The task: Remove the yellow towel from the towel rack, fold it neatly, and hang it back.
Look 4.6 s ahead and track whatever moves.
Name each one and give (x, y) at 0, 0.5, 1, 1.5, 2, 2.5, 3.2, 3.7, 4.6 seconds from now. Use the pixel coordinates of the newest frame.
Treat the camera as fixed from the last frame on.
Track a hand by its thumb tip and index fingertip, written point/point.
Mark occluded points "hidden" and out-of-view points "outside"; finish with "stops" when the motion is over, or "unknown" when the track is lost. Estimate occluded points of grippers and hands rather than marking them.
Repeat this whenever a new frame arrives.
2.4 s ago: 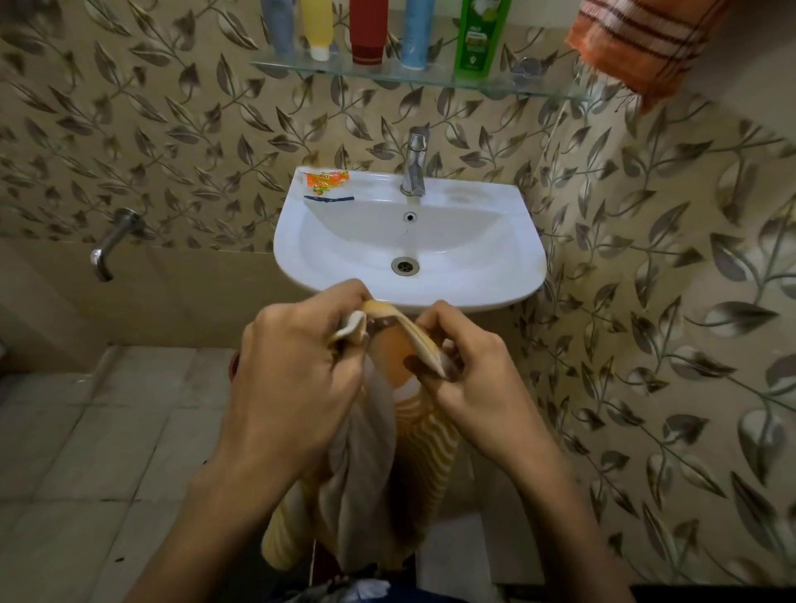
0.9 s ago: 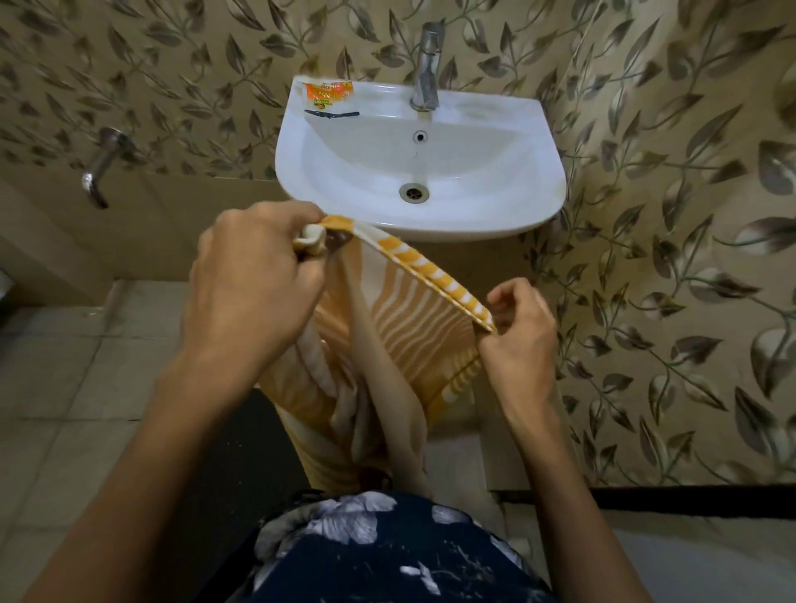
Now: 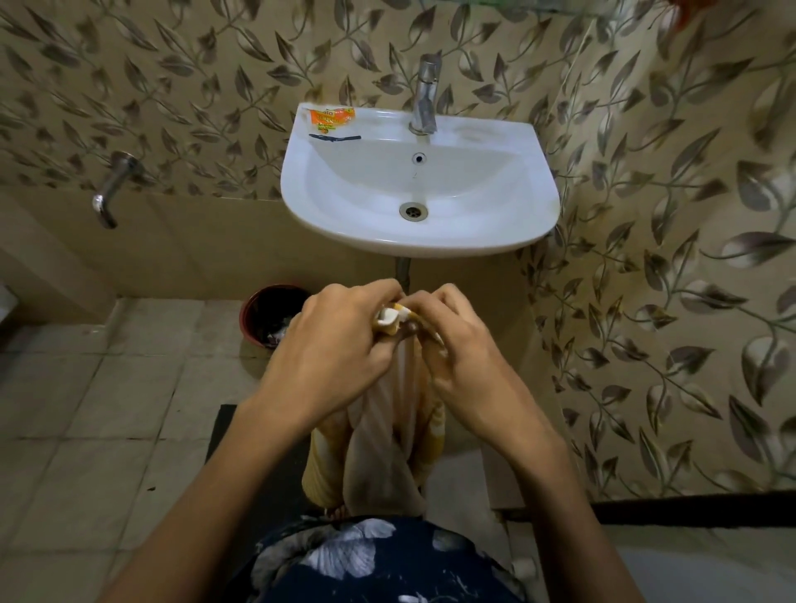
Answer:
yellow and white striped towel: (379, 416) (372, 410) (373, 394) (385, 384) (409, 419) (386, 401) (383, 431) (383, 431) (389, 418)
left hand: (402, 323)/(406, 319) (356, 301)/(361, 303) (388, 375)/(377, 265) (319, 284)/(329, 294) (404, 352)/(412, 341) (373, 347)/(358, 254) (359, 324)/(371, 327) (395, 364)/(377, 330) (434, 367)/(419, 368)
right hand: (409, 342)/(385, 314) (437, 358)/(430, 335) (429, 312)/(415, 319) (490, 348)/(470, 312) (427, 350)/(415, 351) (456, 349)/(447, 362) (449, 328)/(446, 335) (402, 362)/(387, 354) (425, 348)/(413, 352)

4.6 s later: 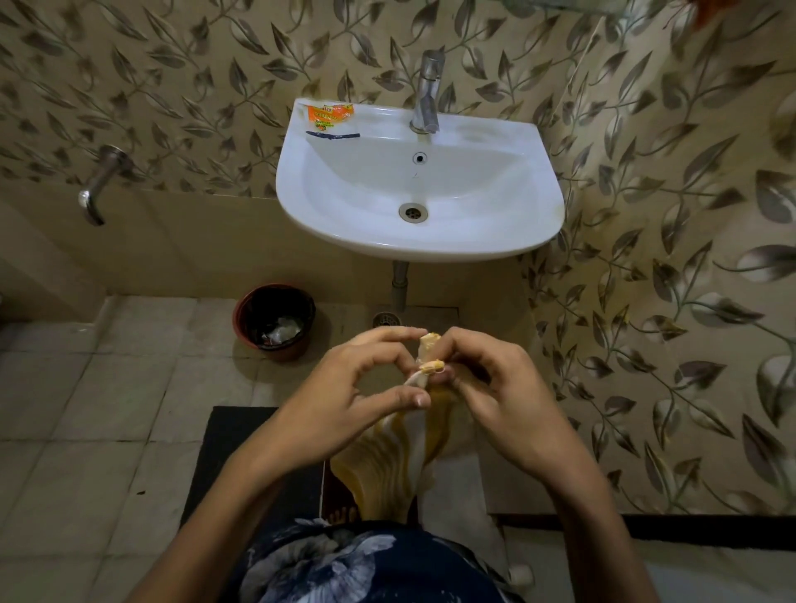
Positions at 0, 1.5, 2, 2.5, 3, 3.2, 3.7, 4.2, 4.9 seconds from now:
yellow and white striped towel: (392, 448) (434, 410) (434, 457) (478, 415) (425, 422) (404, 438) (444, 402) (408, 415) (425, 414)
left hand: (441, 393)/(425, 392) (416, 367)/(396, 395) (444, 399)/(418, 410) (399, 388)/(387, 400) (388, 354)/(385, 361) (397, 352)/(393, 356) (388, 363)/(385, 372) (393, 348)/(394, 361) (391, 359)/(393, 369)
right hand: (430, 369)/(419, 376) (548, 298)/(547, 292) (454, 369)/(435, 388) (587, 306)/(558, 286) (465, 412)/(438, 282) (376, 373)/(379, 349) (499, 282)/(485, 315) (452, 404)/(466, 268) (496, 301)/(485, 329)

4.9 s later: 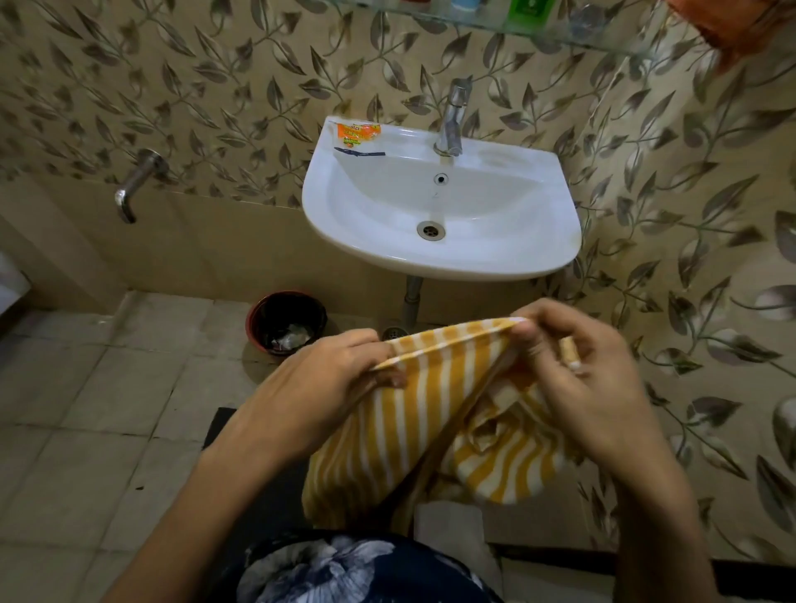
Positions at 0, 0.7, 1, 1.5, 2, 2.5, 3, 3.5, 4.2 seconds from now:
yellow and white striped towel: (435, 423) (436, 418) (421, 451) (416, 433) (431, 411) (381, 452) (361, 423) (395, 430) (413, 435)
left hand: (406, 367)/(406, 377) (424, 398)/(424, 393) (436, 415)/(406, 407) (348, 388)/(324, 406) (374, 370)/(376, 402) (390, 373)/(412, 374) (371, 385)/(398, 393) (357, 408)/(361, 432) (274, 364)/(260, 390)
right hand: (512, 317)/(500, 344) (404, 439)/(396, 322) (418, 392)/(419, 400) (463, 375)/(476, 393) (500, 346)/(493, 341) (408, 392)/(403, 387) (356, 425)/(364, 372) (452, 392)/(444, 382) (575, 365)/(584, 343)

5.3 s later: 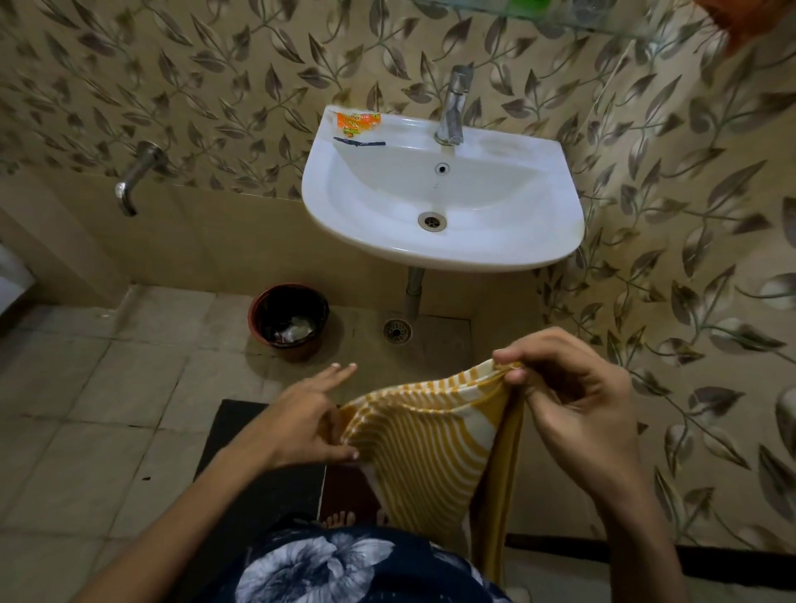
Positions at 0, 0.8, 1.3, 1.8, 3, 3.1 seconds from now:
yellow and white striped towel: (435, 454) (447, 380) (479, 384) (448, 403) (408, 387) (416, 382)
left hand: (359, 454)/(334, 451) (405, 407)/(428, 376) (433, 383)/(422, 375) (399, 366)/(431, 309) (351, 328)/(336, 310) (349, 322)/(338, 312)
right hand: (504, 368)/(495, 359) (577, 294)/(580, 285) (548, 278)/(552, 270) (549, 303)/(549, 282) (455, 326)/(453, 312) (466, 323)/(464, 308)

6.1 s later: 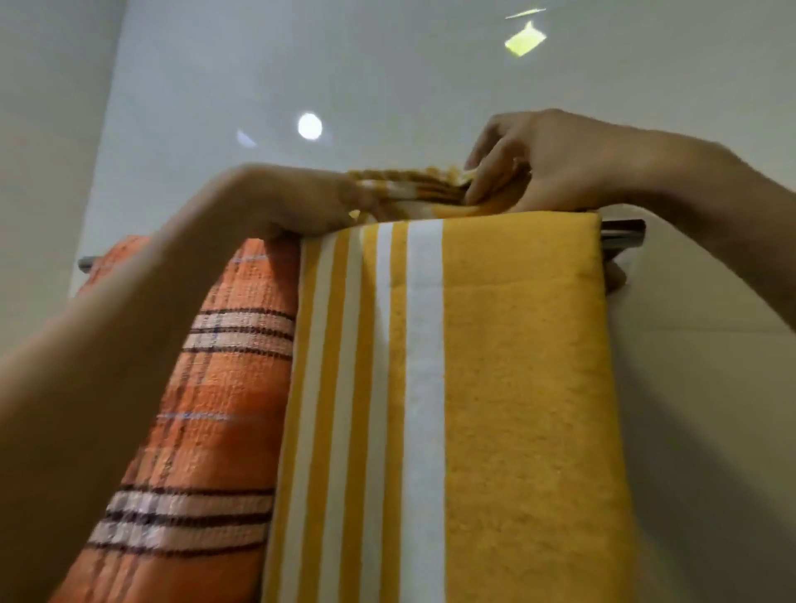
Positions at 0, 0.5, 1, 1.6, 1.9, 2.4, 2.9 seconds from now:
yellow and white striped towel: hidden hidden (435, 413) (421, 419) (421, 412) (418, 430) (412, 439)

